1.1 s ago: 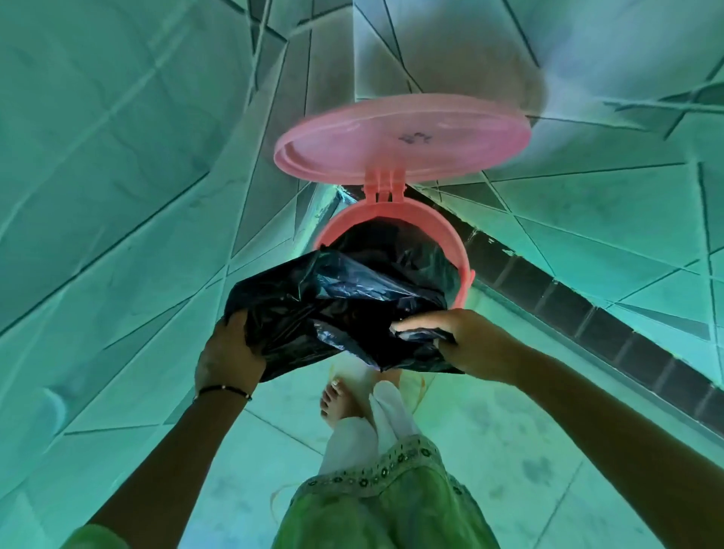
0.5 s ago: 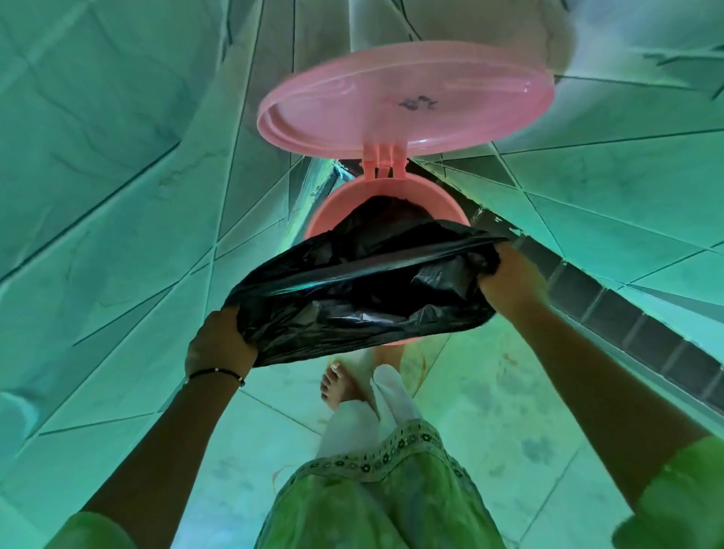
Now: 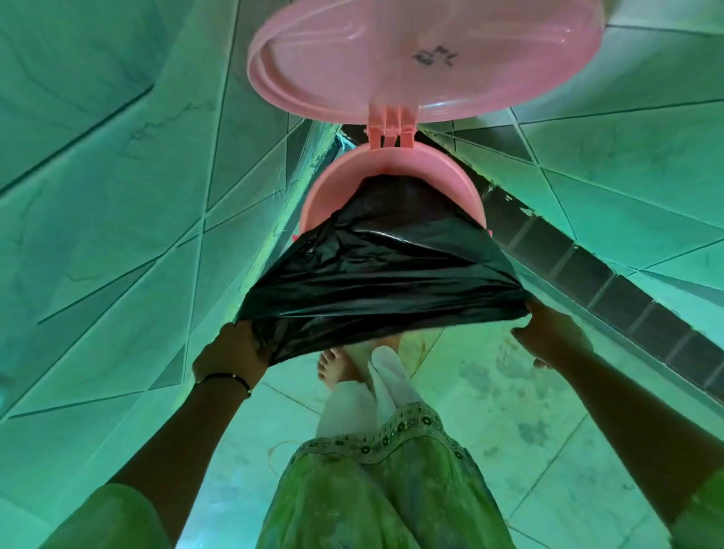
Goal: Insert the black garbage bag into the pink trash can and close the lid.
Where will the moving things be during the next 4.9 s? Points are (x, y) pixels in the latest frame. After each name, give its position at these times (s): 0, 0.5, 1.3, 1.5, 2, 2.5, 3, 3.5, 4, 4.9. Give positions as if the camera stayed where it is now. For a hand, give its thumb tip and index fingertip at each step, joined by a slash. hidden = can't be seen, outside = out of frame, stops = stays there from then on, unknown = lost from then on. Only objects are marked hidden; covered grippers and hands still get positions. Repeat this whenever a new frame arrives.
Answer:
black garbage bag: (385, 272) (384, 251) (397, 212) (398, 209) (399, 214) (381, 231) (390, 238) (390, 238) (390, 238) hidden
pink trash can lid: (424, 54) (424, 54) (424, 54) (424, 54) (424, 54) (424, 54) (424, 54) (435, 63) (399, 198) (391, 236)
left hand: (277, 335)/(249, 332) (273, 301)/(254, 282) (328, 152)/(318, 170) (312, 173)/(313, 203) (294, 268)/(289, 256) (308, 303)/(313, 286) (289, 297)/(292, 287) (339, 106)/outside (330, 261)/(360, 198) (317, 352)/(342, 270)
right hand: (517, 328)/(518, 294) (506, 268)/(504, 266) (462, 154)/(467, 133) (475, 183)/(470, 167) (482, 254)/(472, 262) (475, 276)/(475, 278) (485, 272)/(490, 259) (550, 14)/outside (421, 270)/(434, 209) (422, 331)/(401, 286)

